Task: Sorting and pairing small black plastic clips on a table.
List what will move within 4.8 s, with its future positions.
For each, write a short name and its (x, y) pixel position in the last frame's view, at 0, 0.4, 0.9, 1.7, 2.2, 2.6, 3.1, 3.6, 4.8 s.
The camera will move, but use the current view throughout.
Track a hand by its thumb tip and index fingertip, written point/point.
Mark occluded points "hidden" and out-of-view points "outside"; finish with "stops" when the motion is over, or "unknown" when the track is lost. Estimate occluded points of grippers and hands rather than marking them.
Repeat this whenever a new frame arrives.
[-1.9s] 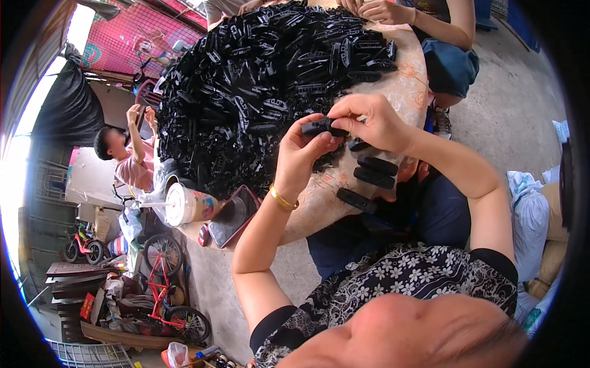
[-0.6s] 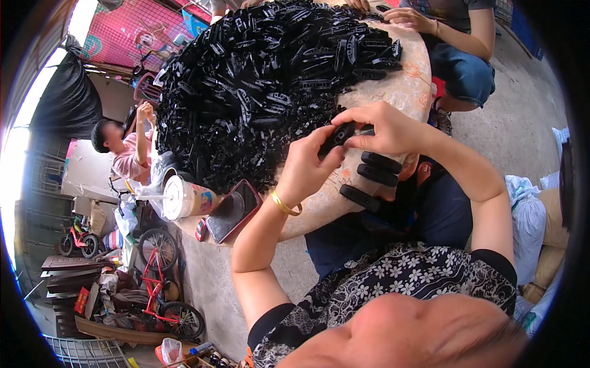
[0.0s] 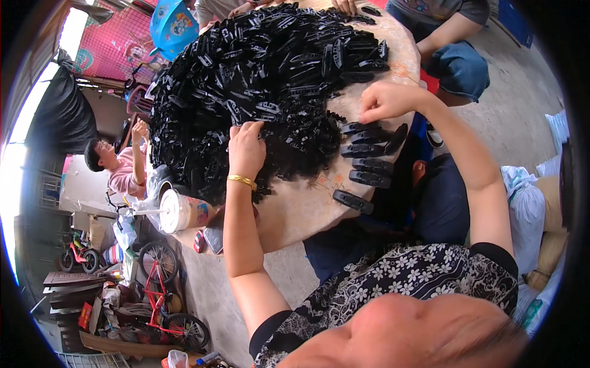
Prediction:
black plastic clip: hidden (250, 125) (294, 130) (313, 135) (314, 139) (319, 155) (325, 144) (362, 116) hidden
left hand: (259, 139)/(261, 124) (260, 124)/(253, 121) (290, 132)/(287, 118) (317, 139)/(313, 126) (301, 128)/(317, 121) (313, 135)/(328, 142) (330, 154)/(324, 130) (260, 113)/(272, 100) (315, 136)/(311, 119)
right hand: (366, 119)/(368, 115) (342, 88)/(344, 86) (337, 91)/(336, 81) (331, 136)/(329, 132) (335, 129)/(329, 126) (341, 144)/(329, 145) (338, 146)/(329, 130) (364, 109)/(369, 105) (328, 128)/(327, 125)

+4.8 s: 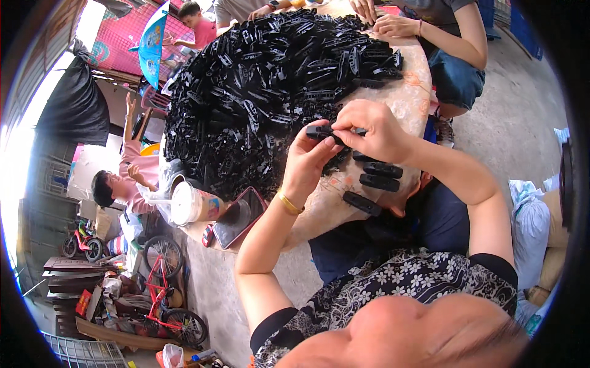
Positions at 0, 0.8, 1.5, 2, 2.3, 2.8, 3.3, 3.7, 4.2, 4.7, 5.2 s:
black plastic clip: (325, 133) (334, 113) (360, 110) (381, 109) (381, 109) (381, 109) (381, 109) (369, 112) (389, 108) stops
black plastic clip: hidden hidden (255, 96) (332, 133) (324, 131) (322, 139) (363, 86) (365, 85) stops
black plastic clip: hidden hidden hidden hidden hidden hidden hidden hidden (262, 105) (303, 124) (314, 131)
left hand: (329, 139)/(325, 122) (323, 126)/(316, 110) (266, 104)/(259, 100) (331, 135)/(325, 115) (326, 135)/(321, 119) (329, 141)/(323, 125) (276, 113)/(264, 115) (277, 121)/(280, 112) (271, 107)/(262, 106) (306, 127)/(302, 118) (319, 136)/(314, 122)
right hand: (342, 131)/(341, 128) (351, 120)/(345, 106) (351, 123)/(351, 117) (339, 126)/(336, 117) (340, 133)/(339, 127) (337, 142)/(327, 128) (371, 95)/(371, 86) (361, 120)/(360, 104) (344, 146)/(348, 124) (340, 124)/(346, 115) (334, 112)/(335, 108)

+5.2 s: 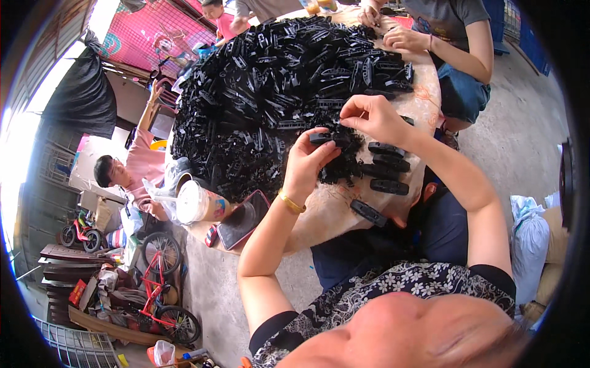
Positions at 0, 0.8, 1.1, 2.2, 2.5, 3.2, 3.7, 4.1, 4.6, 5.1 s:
black plastic clip: (325, 138) (329, 140) (332, 142) (399, 86) (399, 86) hidden hidden hidden hidden hidden
black plastic clip: hidden hidden hidden hidden (278, 106) (331, 140) (338, 142) (336, 143) (337, 143) (324, 140)
left hand: (329, 143)/(326, 129) (329, 142)/(330, 128) (334, 145)/(330, 130) (289, 129)/(289, 119) (284, 111)/(277, 105) (334, 145)/(329, 130) (338, 147)/(336, 132) (339, 148)/(336, 131) (338, 146)/(337, 130) (314, 133)/(331, 128)
right hand: (346, 121)/(347, 117) (343, 142)/(346, 134) (346, 149)/(340, 135) (375, 119)/(375, 108) (356, 145)/(357, 132) (349, 120)/(347, 114) (350, 136)/(341, 129) (354, 144)/(349, 137) (351, 141)/(348, 136) (352, 135)/(346, 130)

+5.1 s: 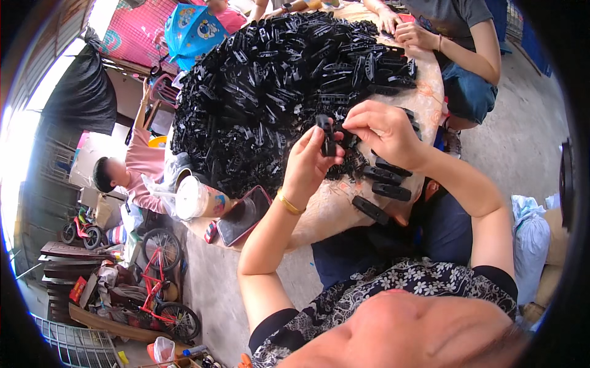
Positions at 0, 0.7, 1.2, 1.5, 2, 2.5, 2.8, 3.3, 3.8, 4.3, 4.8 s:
black plastic clip: (325, 135) (343, 157) (342, 151) (350, 149) (383, 118) hidden hidden hidden hidden hidden hidden
black plastic clip: hidden hidden hidden hidden hidden (278, 119) (324, 130) (326, 132) (335, 134) (371, 119) hidden
left hand: (316, 128)/(333, 123) (340, 147)/(351, 146) (347, 155)/(349, 145) (348, 159)/(346, 141) (287, 140)/(273, 140) (278, 129)/(272, 128) (319, 133)/(316, 116) (327, 135)/(326, 122) (337, 139)/(325, 118) (273, 137)/(262, 131) (270, 125)/(266, 121)
right hand: (355, 130)/(349, 125) (367, 153)/(352, 151) (363, 157)/(353, 143) (364, 158)/(352, 137) (383, 110)/(384, 104) (349, 113)/(350, 105) (344, 118)/(342, 112) (346, 141)/(342, 133) (354, 143)/(349, 132) (367, 125)/(358, 108) (358, 117)/(352, 112)

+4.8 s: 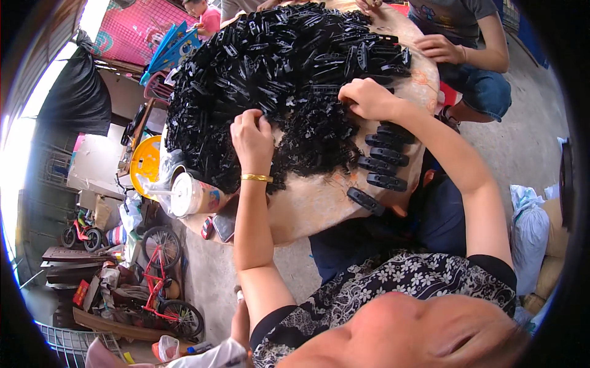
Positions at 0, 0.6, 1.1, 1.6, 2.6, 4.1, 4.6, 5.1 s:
black plastic clip: (261, 120) (315, 119) (318, 128) (326, 126) (327, 146) (367, 106) hidden hidden
black plastic clip: (387, 182) (387, 182) (387, 182) (387, 182) (387, 182) (390, 182) (386, 161) (386, 161)
left hand: (262, 119)/(257, 115) (312, 125)/(307, 113) (321, 128)/(319, 119) (322, 129)/(319, 118) (321, 128)/(334, 130) (373, 182)/(380, 160) (265, 125)/(249, 125) (281, 107)/(277, 99)
right hand: (351, 107)/(345, 103) (348, 97)/(341, 91) (333, 129)/(323, 119) (335, 121)/(335, 112) (346, 140)/(339, 132) (362, 103)/(361, 97) (369, 111)/(369, 104) (351, 101)/(350, 92)

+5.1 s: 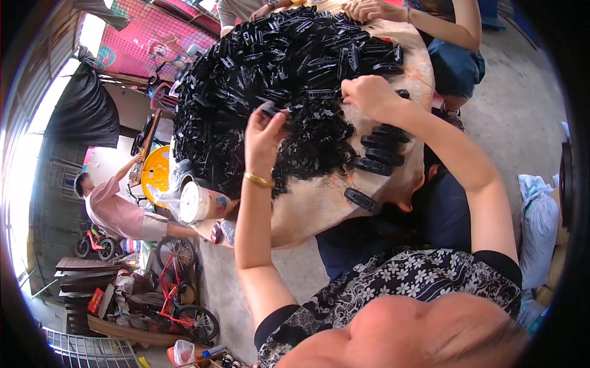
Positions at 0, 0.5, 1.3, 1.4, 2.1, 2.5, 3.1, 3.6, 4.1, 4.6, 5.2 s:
black plastic clip: (274, 112) (322, 133) (323, 136) (321, 135) hidden hidden hidden hidden hidden hidden hidden
black plastic clip: hidden hidden hidden hidden hidden (303, 76) (327, 133) (330, 134) (325, 135) (345, 150) hidden
black plastic clip: (362, 201) (362, 201) (362, 201) (362, 201) (362, 201) (362, 201) (362, 201) (362, 201) (362, 201) (362, 201) (382, 173)
black plastic clip: (372, 167) (372, 167) (372, 167) (372, 167) (372, 167) (372, 167) (372, 167) (372, 167) (372, 167) (372, 167) (395, 169)
left hand: (279, 114)/(275, 106) (327, 135)/(317, 121) (327, 141)/(317, 122) (327, 141)/(317, 123) (320, 93)/(320, 85) (299, 86)/(297, 85) (328, 133)/(327, 120) (330, 139)/(326, 123) (328, 137)/(326, 125) (354, 162)/(349, 142) (397, 208)/(405, 191)
right hand: (348, 103)/(346, 93) (334, 128)/(332, 122) (338, 141)/(330, 128) (339, 141)/(330, 129) (350, 131)/(348, 121) (356, 128)/(350, 120) (349, 109)/(343, 104) (339, 124)/(337, 120) (350, 143)/(342, 134) (361, 128)/(350, 111) (402, 163)/(393, 135)

